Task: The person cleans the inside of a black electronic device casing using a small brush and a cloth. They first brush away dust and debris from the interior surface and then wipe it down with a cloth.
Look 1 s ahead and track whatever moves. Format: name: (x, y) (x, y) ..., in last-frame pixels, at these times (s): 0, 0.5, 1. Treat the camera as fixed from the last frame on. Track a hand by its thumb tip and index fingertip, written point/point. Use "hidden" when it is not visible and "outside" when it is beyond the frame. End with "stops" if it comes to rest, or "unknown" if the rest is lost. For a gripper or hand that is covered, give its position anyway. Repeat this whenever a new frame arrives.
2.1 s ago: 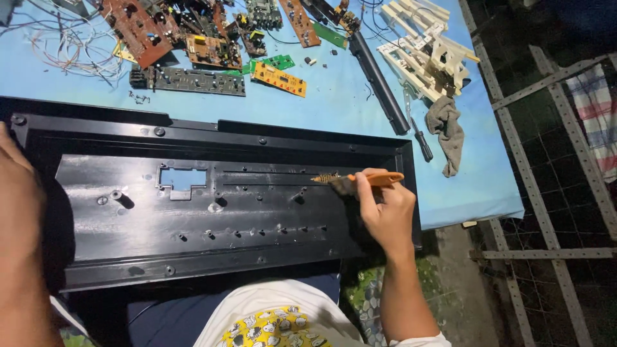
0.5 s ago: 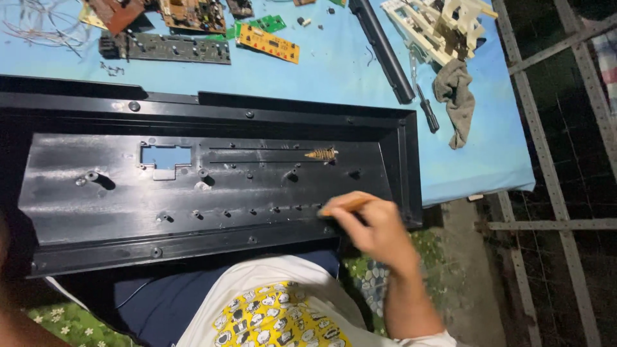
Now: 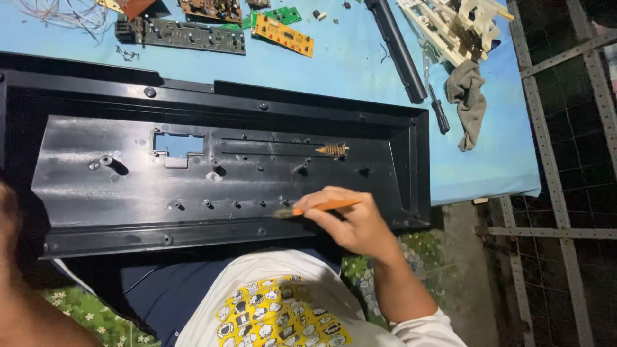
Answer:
small orange-handled brush: (315, 206) (315, 194) (279, 203)
right hand: (312, 211)/(307, 213) (305, 204)/(300, 201) (271, 214)/(266, 209)

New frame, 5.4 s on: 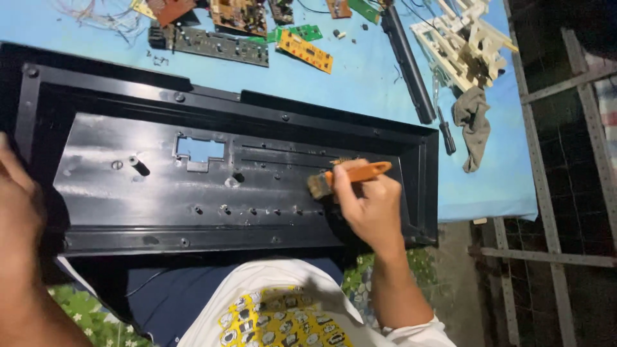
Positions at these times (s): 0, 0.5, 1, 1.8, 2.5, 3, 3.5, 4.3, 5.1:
black plastic device casing: (240, 175) (241, 165) (238, 164) (236, 159) (237, 156) (234, 157) (235, 159) stops
small orange-handled brush: (348, 176) (315, 188) (278, 208) (215, 182) (164, 189) (180, 161) (237, 178) (238, 184) (243, 205)
left hand: (8, 153)/(2, 139) (2, 134)/(3, 136) outside outside outside outside outside outside outside
right hand: (338, 171)/(338, 176) (304, 193)/(299, 184) (272, 220)/(265, 216) (209, 193)/(205, 192) (157, 200)/(154, 198) (170, 177)/(163, 177) (231, 188)/(226, 182) (229, 197)/(227, 192) (241, 216)/(238, 213)

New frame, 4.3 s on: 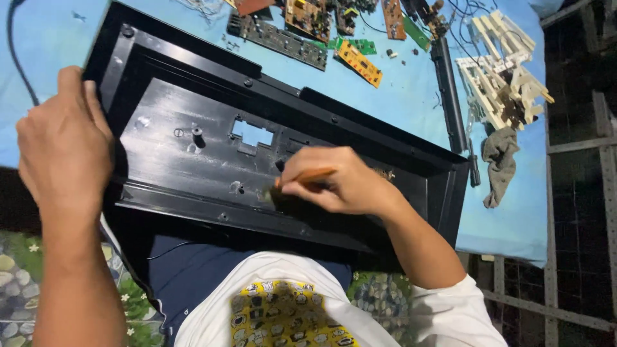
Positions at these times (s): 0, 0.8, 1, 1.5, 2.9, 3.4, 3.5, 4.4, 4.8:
small orange-handled brush: (298, 180) (298, 200) (295, 195) (320, 205) (389, 204) (405, 193) (382, 199) (313, 142) (279, 145)
left hand: (83, 88)/(74, 83) (81, 88)/(73, 86) (79, 85)/(71, 82) (77, 81)/(71, 81) (80, 85)/(77, 89) (83, 83)/(79, 81) (83, 84)/(82, 85) (79, 87)/(70, 88) (73, 83)/(60, 80)
right hand: (288, 191)/(287, 186) (294, 210)/(293, 207) (285, 204)/(283, 199) (311, 219)/(306, 209) (377, 214)/(373, 207) (393, 194)/(394, 191) (366, 196)/(368, 194) (308, 140)/(312, 139) (267, 154)/(265, 150)

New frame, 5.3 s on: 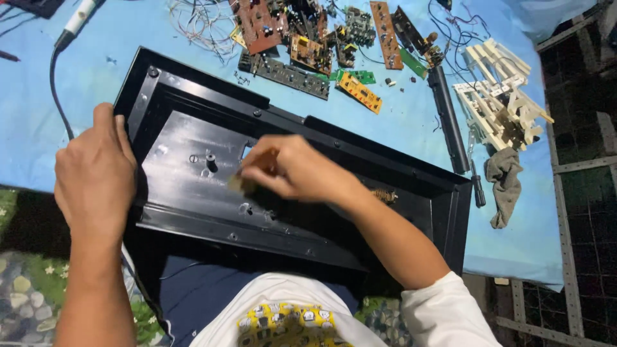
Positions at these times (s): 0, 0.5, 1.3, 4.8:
small orange-handled brush: (254, 168) (247, 121) (120, 137) (417, 197)
left hand: (116, 123)/(105, 123) (117, 122)/(111, 116) (36, 87)/(118, 101) unknown
right hand: (249, 175)/(246, 169) (232, 127)/(228, 124) (110, 153)/(109, 145) (419, 191)/(416, 189)

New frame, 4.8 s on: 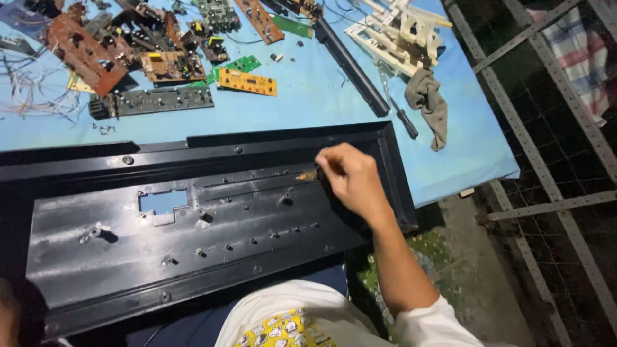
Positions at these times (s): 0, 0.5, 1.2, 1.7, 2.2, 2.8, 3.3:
small orange-handled brush: (325, 166) (266, 158) (191, 182) (185, 169) (171, 189) (148, 195) (163, 198)
right hand: (324, 160)/(320, 160) (255, 165)/(257, 162) (193, 185)/(189, 182) (178, 184)/(181, 179) (161, 209)/(161, 207) (143, 211)/(145, 205) (155, 222)/(159, 220)

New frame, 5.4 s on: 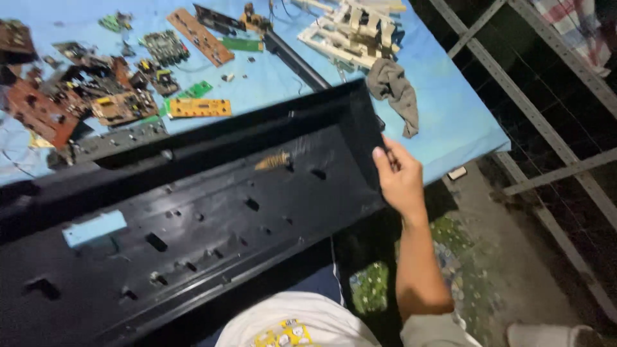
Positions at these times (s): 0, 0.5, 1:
black plastic device casing: (162, 231) (165, 228) (179, 226)
small orange-handled brush: hidden (375, 147) (387, 162)
right hand: (379, 156)/(377, 144) (365, 157)/(364, 148) (365, 169)/(367, 162)

